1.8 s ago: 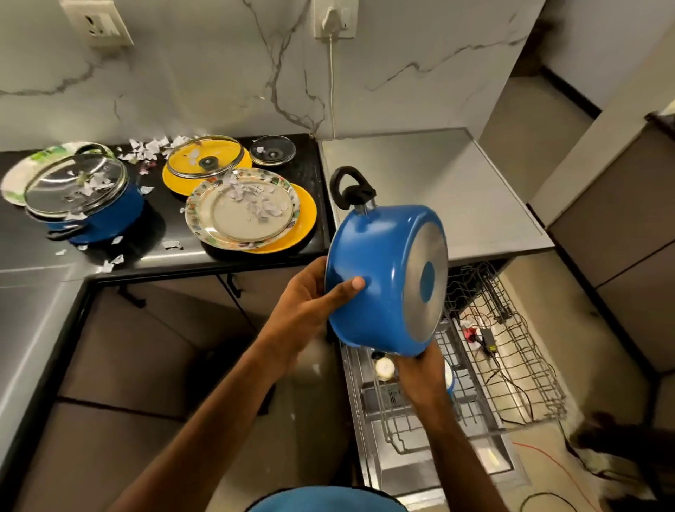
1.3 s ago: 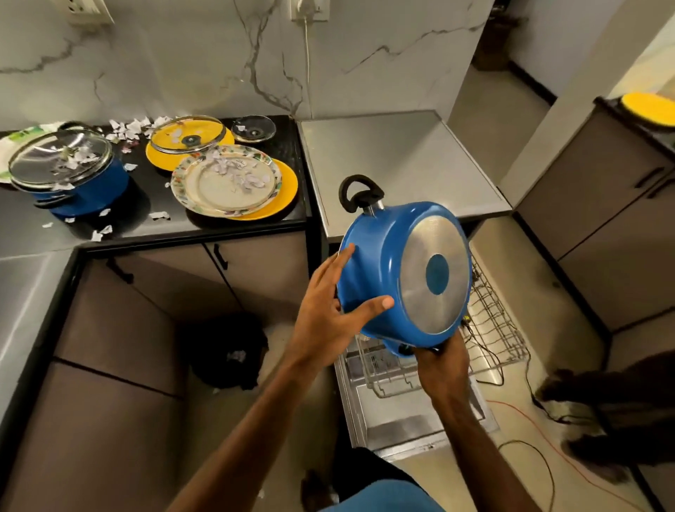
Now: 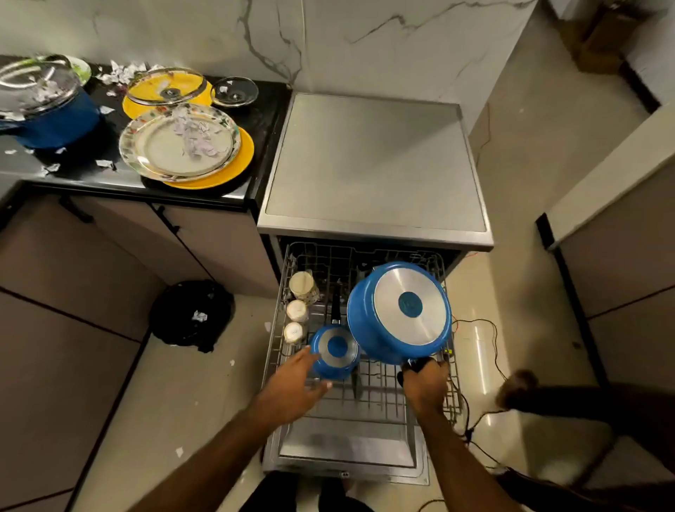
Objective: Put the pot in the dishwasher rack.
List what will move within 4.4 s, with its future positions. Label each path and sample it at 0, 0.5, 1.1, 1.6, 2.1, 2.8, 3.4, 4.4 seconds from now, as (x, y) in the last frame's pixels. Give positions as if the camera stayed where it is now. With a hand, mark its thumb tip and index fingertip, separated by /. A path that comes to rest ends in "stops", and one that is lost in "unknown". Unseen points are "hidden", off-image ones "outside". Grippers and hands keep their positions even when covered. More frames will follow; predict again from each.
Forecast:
large blue pot: (400, 312) (390, 315) (377, 245) stops
upper dishwasher rack: (364, 333) (361, 332) (361, 338) (360, 293) (360, 260) stops
lower dishwasher rack: hidden hidden hidden hidden hidden (362, 299) (358, 325) (352, 347)
left hand: (332, 383)/(323, 351) (320, 403)/(324, 384) (315, 412)/(318, 409) (326, 340)/(325, 339) (332, 271)/(331, 273) (326, 259)/(330, 254) (327, 261)/(331, 254) (337, 401)/(347, 371)
right hand: (401, 369)/(413, 367) (398, 360)/(407, 358) (363, 426)/(361, 417) (377, 346)/(367, 340) (375, 278)/(371, 276) (357, 301)/(360, 278) (359, 344)/(358, 343) (357, 392)/(359, 373)

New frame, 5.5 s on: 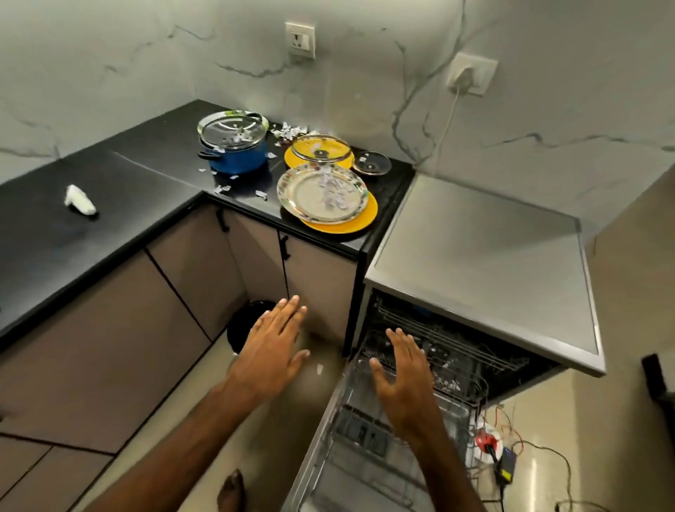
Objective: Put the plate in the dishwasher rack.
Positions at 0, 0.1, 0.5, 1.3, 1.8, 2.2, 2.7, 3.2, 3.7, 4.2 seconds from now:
plate with colorful patterned rim: (322, 193) (322, 193) (322, 193) (322, 193) (322, 193) (322, 203) (284, 191) (264, 173) (256, 159) (281, 172)
small white plate: (326, 194) (326, 194) (326, 194) (326, 194) (326, 194) (325, 198) (328, 194) (318, 178) (307, 160) (307, 160)
left hand: (309, 349)/(302, 302) (291, 345)/(284, 298) (240, 318)/(244, 274) (278, 228)/(276, 216) (290, 202)/(288, 210) (288, 206)/(290, 206) (250, 178)/(256, 177) (230, 142)/(234, 146) (216, 130)/(222, 134) (233, 132)/(241, 135)
right hand: (373, 359)/(391, 327) (357, 349)/(376, 317) (292, 314)/(318, 291) (300, 236)/(309, 228) (308, 206)/(312, 200) (306, 212)/(309, 212) (321, 214)/(321, 213) (308, 187)/(316, 203) (312, 172)/(309, 178) (310, 185)/(305, 181)

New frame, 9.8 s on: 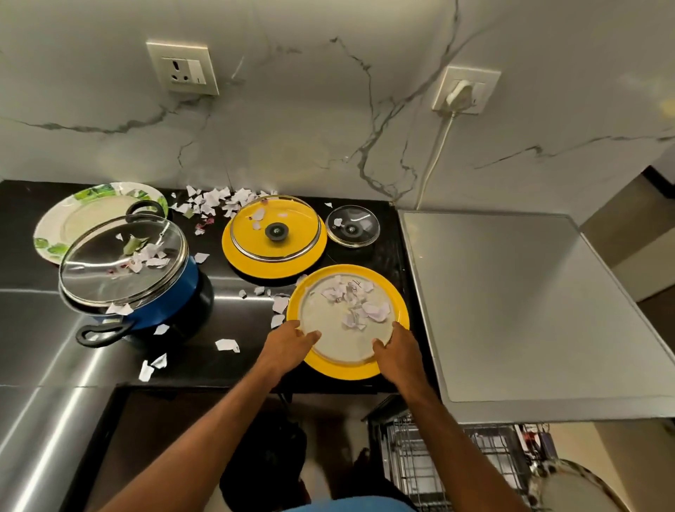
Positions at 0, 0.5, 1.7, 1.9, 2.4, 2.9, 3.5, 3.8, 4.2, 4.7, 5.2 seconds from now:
small white plate: (346, 318) (345, 313) (323, 304) (278, 324) (256, 326) stops
yellow plate: (347, 322) (347, 322) (347, 325) (343, 325) (379, 319) (345, 342) (364, 358) (410, 368) (538, 441) outside outside
left hand: (319, 332)/(297, 322) (317, 320)/(299, 320) (282, 292)/(280, 288) (235, 325)/(233, 317) (210, 331)/(197, 329) (357, 357)/(376, 333) (322, 289)/(310, 277) (362, 313)/(359, 303) (500, 375)/(498, 362) outside (619, 507)/outside
right hand: (373, 340)/(390, 325) (382, 307)/(382, 319) (390, 283)/(391, 290) (385, 310)/(396, 303) (436, 312)/(439, 310) (416, 352)/(418, 352) (436, 383)/(439, 383) (492, 409)/(491, 402) outside outside outside

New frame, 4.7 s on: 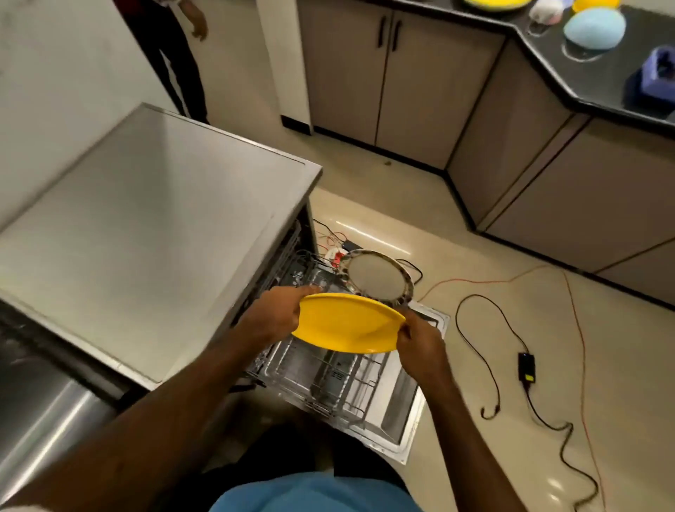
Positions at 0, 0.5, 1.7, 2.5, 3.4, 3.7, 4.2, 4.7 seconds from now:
yellow plate: (348, 322) (372, 291) (375, 287) (356, 288) (356, 288) hidden hidden hidden
left hand: (297, 314)/(316, 290) (342, 272)/(351, 265) (350, 283)/(356, 261) (225, 330)/(207, 294) outside outside outside outside
right hand: (403, 331)/(393, 316) (410, 307)/(404, 287) (397, 301)/(401, 280) (265, 310)/(265, 280) outside outside outside outside

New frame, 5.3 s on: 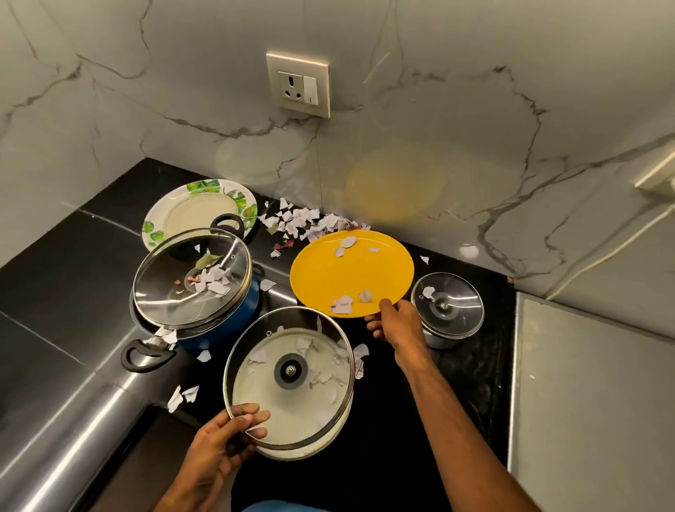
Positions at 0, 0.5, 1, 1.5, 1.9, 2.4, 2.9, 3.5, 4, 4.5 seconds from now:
yellow plate: (351, 273) (372, 267) (361, 288) (342, 280) (352, 295) (317, 305) (308, 312) (361, 458) outside outside
medium glass lid with black knob: (289, 376) (304, 355) (291, 405) (291, 405) (291, 405) (291, 405) (291, 405) (291, 405) (291, 405) hidden
left hand: (251, 422)/(259, 413) (275, 396)/(275, 387) (303, 350)/(286, 339) (290, 295)/(303, 297) (279, 284)/(316, 293) (268, 314)/(280, 341) (256, 337)/(261, 361) (293, 455)/(302, 477) outside outside
right hand: (385, 304)/(377, 309) (410, 304)/(402, 308) (411, 327)/(401, 331) (391, 338)/(382, 333) (305, 329)/(300, 296) (336, 289)/(357, 262) (343, 334)/(372, 312) outside outside outside

